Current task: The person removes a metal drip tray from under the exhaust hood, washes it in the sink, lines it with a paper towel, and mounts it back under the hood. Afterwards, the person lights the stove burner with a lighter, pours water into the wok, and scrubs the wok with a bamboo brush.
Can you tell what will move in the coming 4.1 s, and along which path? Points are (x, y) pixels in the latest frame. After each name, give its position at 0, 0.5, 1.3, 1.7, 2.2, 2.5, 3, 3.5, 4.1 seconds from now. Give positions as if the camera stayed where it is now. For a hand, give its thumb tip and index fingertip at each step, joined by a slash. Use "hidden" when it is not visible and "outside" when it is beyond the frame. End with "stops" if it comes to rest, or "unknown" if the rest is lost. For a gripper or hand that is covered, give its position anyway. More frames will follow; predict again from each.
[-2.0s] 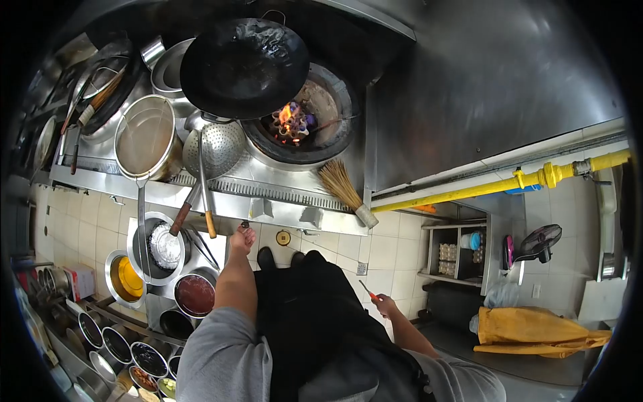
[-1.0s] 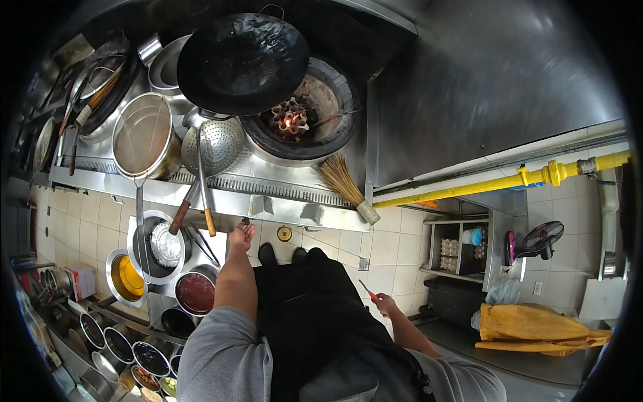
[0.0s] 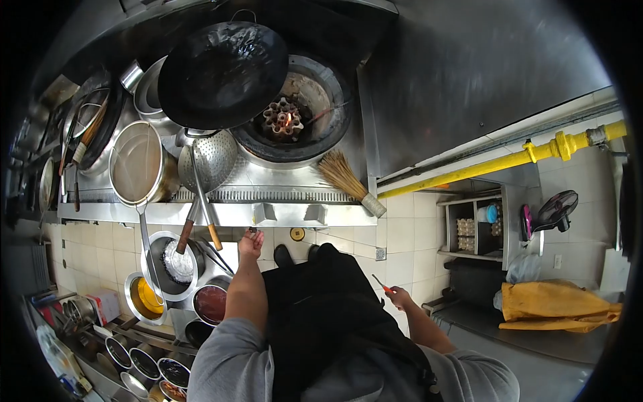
orange stick lighter: (388, 289) (381, 287) (375, 292) (374, 292) (374, 285) (374, 281) (373, 281) (375, 285) (373, 288)
small gas valve lever: (252, 230) (254, 231) hidden hidden (249, 241) (250, 247) stops
left hand: (247, 229)/(252, 229) (248, 232)/(251, 230) (246, 234)/(250, 233) (247, 234)/(251, 234) (248, 245)/(250, 246) (246, 253)/(248, 252) (246, 252)/(247, 252) (249, 250)/(250, 249) (254, 251)/(256, 249)
right hand: (385, 292)/(388, 291) (378, 290)/(382, 288) (373, 294)/(377, 294) (371, 293)/(375, 293) (372, 287)/(374, 287) (371, 283)/(373, 283) (370, 284)/(372, 283) (372, 287)/(374, 287) (369, 290)/(373, 289)

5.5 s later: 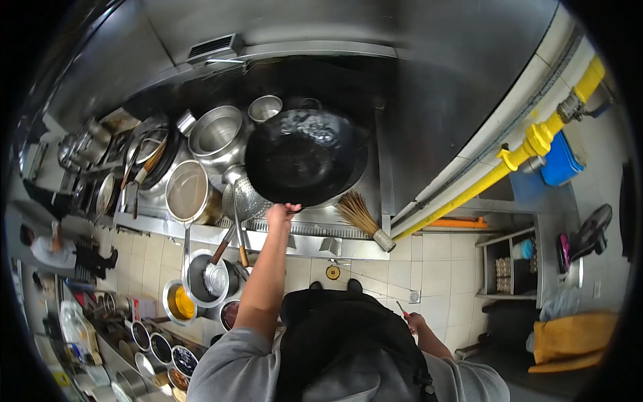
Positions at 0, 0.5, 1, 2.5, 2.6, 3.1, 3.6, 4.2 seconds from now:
orange stick lighter: (406, 316) (410, 290) (398, 307) (203, 71) (212, 69) (227, 65) stops
left hand: (285, 205)/(286, 201) (305, 202)/(310, 201) (302, 237)/(312, 242) (210, 82)/(207, 84) (217, 78)/(213, 80) (228, 71)/(225, 71) (229, 69)/(226, 68) (233, 67)/(229, 66)
right hand: (402, 315)/(404, 319) (409, 292)/(410, 294) (395, 310)/(399, 313) (249, 68)/(248, 69) (250, 68)/(250, 69) (249, 69)/(250, 70) (247, 70)/(248, 70) (252, 67)/(252, 67)

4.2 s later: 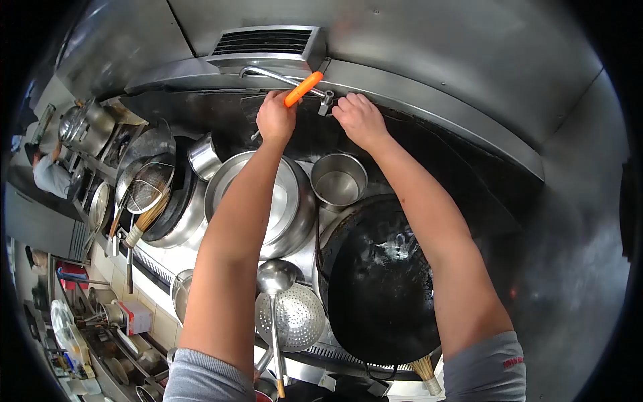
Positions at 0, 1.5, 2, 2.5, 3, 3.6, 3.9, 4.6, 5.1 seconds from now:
orange stick lighter: (298, 92) (313, 262) outside hidden hidden hidden hidden hidden hidden
left hand: (300, 99)/(292, 94) (321, 280)/(311, 264) outside unknown
right hand: (341, 115)/(342, 115) (363, 118)/(349, 99) outside outside outside (555, 356)/(553, 356) (556, 253)/(554, 252) (568, 245)/(569, 241) (563, 244)/(561, 240)

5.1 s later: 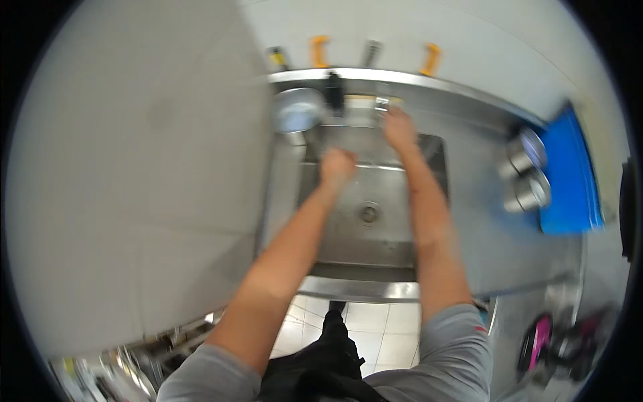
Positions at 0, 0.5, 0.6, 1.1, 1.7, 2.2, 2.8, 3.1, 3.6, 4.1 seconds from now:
steel ladle with wooden handle tip: (133, 248) (133, 248) (133, 248) (133, 248) (133, 248) (133, 248) (133, 248) (133, 248) (123, 252) (112, 193)
folded white cloth: outside outside outside outside outside (127, 350) (126, 322) stops
left hand: (354, 160)/(351, 159) (242, 368)/(242, 362) (230, 385)/(229, 383) outside outside (134, 356)/(126, 344) (128, 318)/(128, 311) (120, 318)/(124, 313) (126, 328)/(128, 324) (125, 321)/(127, 319)
right hand: (391, 120)/(391, 117) (386, 220)/(388, 214) (383, 216)/(390, 213) (262, 323)/(262, 312) (186, 377)/(188, 370) (132, 352)/(132, 347) (121, 323)/(123, 317) (129, 295)/(134, 299) (118, 281)/(120, 285) (105, 217)/(108, 218)

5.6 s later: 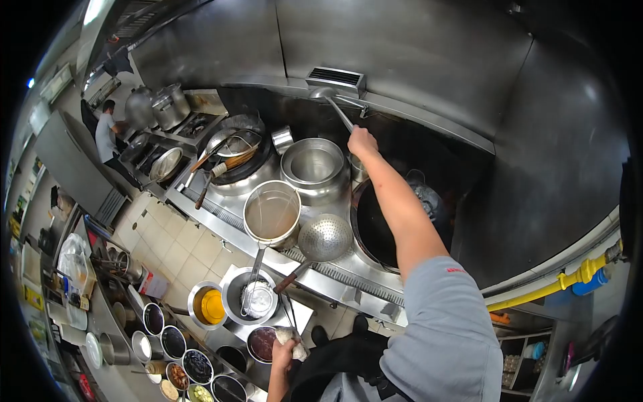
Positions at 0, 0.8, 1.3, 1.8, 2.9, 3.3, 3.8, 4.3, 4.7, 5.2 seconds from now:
steel ladle with wooden handle tip: (342, 115) (319, 170) (317, 179) (393, 218) (323, 169) (316, 178) (396, 208) (423, 236) (331, 251) (321, 250)
folded white cloth: (291, 343) (293, 335) (287, 331) (319, 314) (314, 319) (299, 314) (336, 306) (354, 339) (314, 338) (303, 339)
left hand: (295, 340)/(295, 336) (296, 331)/(295, 327) (293, 328)/(291, 323) (325, 312)/(326, 309) (319, 315)/(318, 312) (305, 309)/(304, 306) (340, 302)/(341, 297) (361, 335)/(360, 330) (321, 336)/(321, 329) (311, 342)/(309, 338)
right hand: (356, 136)/(357, 132) (320, 190)/(321, 194) (322, 180)/(317, 186) (408, 234)/(398, 241) (329, 187)/(335, 192) (323, 180)/(318, 187) (414, 223)/(404, 229) (424, 277)/(429, 270) (335, 279)/(338, 271) (372, 303)/(378, 300)

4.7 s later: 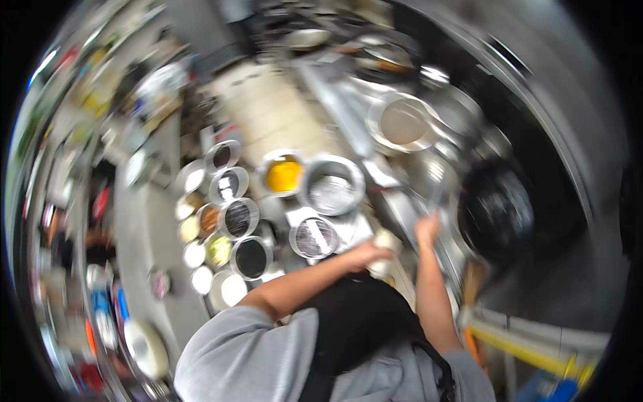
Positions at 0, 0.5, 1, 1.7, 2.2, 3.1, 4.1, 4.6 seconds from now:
bamboo wok brush: (472, 284) (472, 284) (476, 290) (500, 205) (515, 191) (516, 205) (520, 230) (524, 228)
steel ladle with wooden handle tip: (436, 191) (426, 185) (417, 180) stops
folded white cloth: (383, 253) (367, 249) (426, 249) (463, 242) stops
left hand: (392, 255)/(393, 249) (374, 256)/(372, 252) (437, 247)/(434, 249) (468, 238)/(464, 241) (469, 240)/(468, 246) stops
right hand: (425, 218)/(430, 213) (439, 261)/(444, 263) (459, 316)/(472, 313) (500, 223)/(500, 217) (505, 210)/(506, 207) (507, 218)/(509, 219) (511, 232)/(511, 231) (511, 233)/(512, 232)

